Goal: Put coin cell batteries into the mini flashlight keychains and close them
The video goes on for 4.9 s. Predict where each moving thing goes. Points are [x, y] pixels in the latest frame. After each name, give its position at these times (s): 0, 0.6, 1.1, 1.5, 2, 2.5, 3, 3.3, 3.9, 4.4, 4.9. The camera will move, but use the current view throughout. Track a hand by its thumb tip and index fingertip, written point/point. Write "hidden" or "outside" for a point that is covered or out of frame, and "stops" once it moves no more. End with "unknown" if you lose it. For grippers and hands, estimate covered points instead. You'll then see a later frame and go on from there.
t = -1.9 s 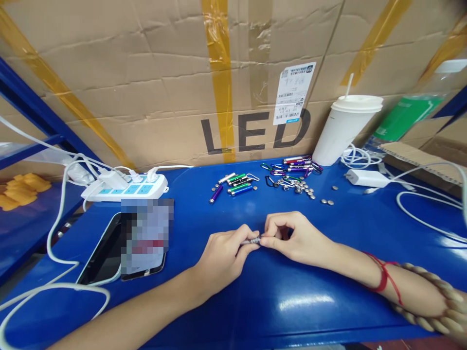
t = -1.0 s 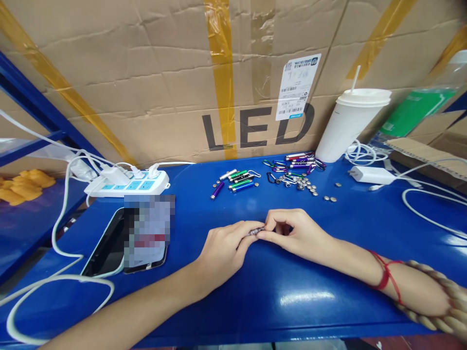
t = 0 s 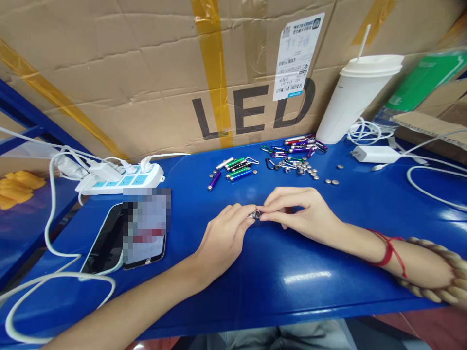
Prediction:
silver mini flashlight body: [252, 215] [255, 225] [255, 226] [254, 223] [247, 223] [247, 216] [252, 215] [254, 217] [254, 215] [255, 215] [257, 227]
flashlight end cap with keychain clip: [258, 214] [261, 224] [262, 224] [260, 221] [258, 216] [255, 212] [258, 212] [259, 213] [259, 211] [264, 215] [266, 227]
left hand: [250, 216]/[260, 212] [255, 226]/[264, 229] [256, 226]/[262, 225] [256, 224]/[262, 220] [254, 222]/[259, 217] [252, 215]/[259, 217] [250, 216]/[260, 221] [251, 219]/[262, 223] [250, 218]/[257, 226] [253, 219]/[264, 220] [257, 229]/[269, 234]
right hand: [262, 218]/[258, 215] [262, 225]/[265, 231] [256, 230]/[271, 232] [255, 227]/[264, 228] [256, 222]/[262, 220] [255, 213]/[254, 211] [259, 211]/[255, 209] [262, 214]/[257, 212] [262, 211]/[255, 207] [268, 219]/[263, 215] [267, 230]/[272, 236]

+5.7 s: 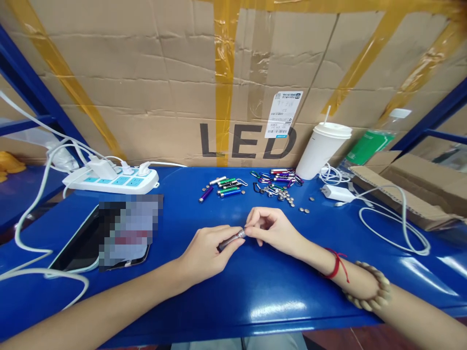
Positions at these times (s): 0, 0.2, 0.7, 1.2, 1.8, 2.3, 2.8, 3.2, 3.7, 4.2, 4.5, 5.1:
silver mini flashlight body: [232, 239] [231, 239] [231, 243] [232, 230] [232, 230] [231, 227] [231, 230] [232, 230] [232, 228] [234, 224] [236, 229] [239, 236]
flashlight end cap with keychain clip: [245, 231] [243, 231] [242, 235] [243, 222] [244, 224] [270, 188] hidden hidden hidden hidden hidden hidden
flashlight end cap with keychain clip: hidden hidden hidden hidden hidden hidden hidden [267, 191] [273, 189] [241, 223] [243, 226] [247, 235]
left hand: [242, 239]/[246, 241] [241, 238]/[246, 237] [241, 239]/[243, 238] [238, 229]/[241, 227] [237, 231]/[244, 223] [236, 228]/[238, 220] [239, 230]/[239, 224] [238, 230]/[240, 224] [237, 230]/[240, 222] [235, 225]/[241, 225] [238, 230]/[241, 233] [239, 235]/[244, 240]
right hand: [241, 234]/[251, 232] [240, 231]/[243, 229] [240, 231]/[243, 229] [244, 223]/[239, 218] [245, 226]/[243, 223] [271, 188]/[270, 185] [278, 184]/[276, 181] [272, 191]/[266, 190] [273, 186]/[273, 187] [244, 225]/[241, 222] [244, 228]/[243, 227] [251, 235]/[249, 242]

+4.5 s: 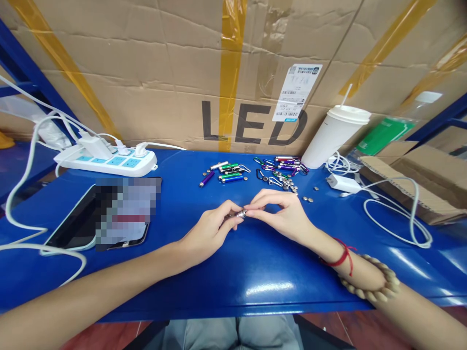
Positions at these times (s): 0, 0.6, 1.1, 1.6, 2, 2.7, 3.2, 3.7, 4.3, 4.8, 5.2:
silver mini flashlight body: [237, 215] [240, 222] [239, 223] [236, 219] [228, 214] [225, 204] [251, 186] [256, 180] [246, 185] stops
blue mini flashlight body: [232, 180] [232, 180] [232, 180] [232, 180] [232, 180] [232, 180] [232, 180] [232, 180] [224, 183] [227, 199] [228, 205]
flashlight end cap with keychain clip: [244, 212] [248, 221] [247, 224] [245, 219] [243, 206] hidden hidden hidden hidden hidden hidden
left hand: [239, 216]/[241, 219] [240, 220]/[245, 226] [239, 224]/[242, 228] [238, 220]/[240, 222] [236, 214]/[237, 210] [227, 206]/[240, 200] [241, 201]/[244, 189] [233, 196]/[235, 186] [222, 186]/[229, 176] [239, 198]/[239, 200] [241, 201]/[234, 210]
right hand: [246, 213]/[244, 213] [253, 221]/[250, 228] [246, 226]/[251, 231] [241, 219]/[253, 226] [244, 203]/[249, 206] [252, 196]/[244, 187] [254, 187]/[248, 186] [258, 188]/[251, 176] [245, 212]/[241, 204] [243, 210]/[242, 212] [246, 219]/[242, 214]

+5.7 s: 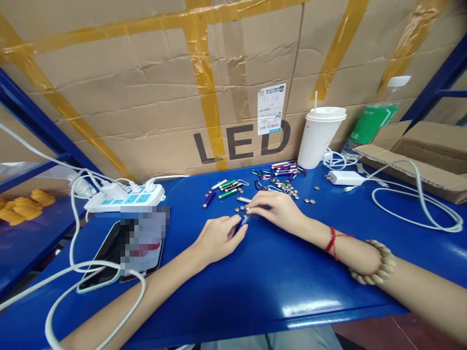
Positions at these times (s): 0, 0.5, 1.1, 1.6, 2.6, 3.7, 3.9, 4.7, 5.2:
blue mini flashlight body: [239, 225] [240, 221] [240, 222] [242, 226] [231, 212] [232, 209] [233, 211] [236, 217] [239, 216]
silver coin cell battery: [236, 209] [236, 209] [236, 209] [236, 209] [245, 213] [238, 211] hidden hidden hidden
silver coin cell battery: [242, 207] [242, 207] [242, 207] [242, 207] hidden hidden [241, 219] [240, 212] hidden
left hand: [245, 226]/[235, 236] [243, 224]/[238, 231] [244, 224]/[237, 233] [245, 228]/[240, 233] [236, 214]/[238, 217] [234, 211]/[237, 214] [236, 213]/[239, 214] [240, 218]/[242, 217] [238, 217]/[243, 215]
right hand: [248, 214]/[247, 214] [246, 216]/[243, 216] [245, 219]/[246, 219] [244, 224]/[247, 225] [248, 218]/[245, 215] [245, 226]/[235, 219] [246, 222]/[239, 223] [247, 215]/[238, 208] [252, 210]/[246, 210]

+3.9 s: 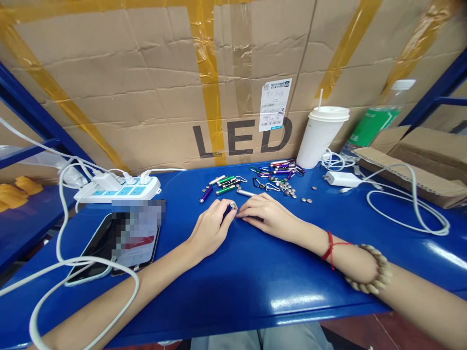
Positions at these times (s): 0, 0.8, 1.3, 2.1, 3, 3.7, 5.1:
blue mini flashlight body: [231, 207] [233, 213] [236, 212] [236, 213] [237, 213] [235, 211] [238, 217]
left hand: [234, 209]/[236, 210] [238, 215]/[240, 214] [236, 214]/[240, 211] [238, 216]/[241, 210] [238, 215]/[244, 210] [235, 215]/[240, 208] [237, 219]/[245, 212]
right hand: [243, 219]/[236, 219] [245, 212]/[237, 205] [250, 207]/[244, 206] [247, 207]/[244, 205] [242, 224]/[244, 218] [242, 225]/[241, 219] [245, 220]/[243, 217]

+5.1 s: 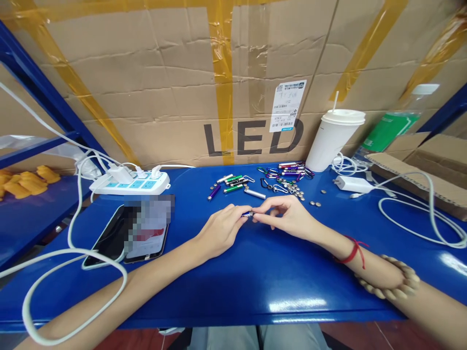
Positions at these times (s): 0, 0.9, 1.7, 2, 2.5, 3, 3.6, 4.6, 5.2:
blue mini flashlight body: [246, 215] [245, 222] [244, 219] [247, 216] [245, 211] [246, 215] [247, 225] [242, 215] [240, 211]
flashlight end cap with keychain clip: [254, 216] [252, 222] [250, 219] [252, 216] [252, 211] [252, 216] [255, 227] [251, 214] hidden
left hand: [246, 217]/[253, 211] [246, 223]/[248, 227] [245, 219]/[250, 218] [246, 218]/[256, 210] [243, 214]/[250, 210] [245, 217]/[253, 215] [248, 225]/[249, 229] [245, 216]/[249, 214] [242, 212]/[249, 201]
right hand: [254, 219]/[251, 216] [255, 224]/[256, 230] [248, 221]/[255, 222] [248, 221]/[256, 221] [249, 212]/[254, 220] [260, 217]/[251, 215] [256, 226]/[256, 232] [248, 216]/[254, 214] [261, 203]/[259, 195]

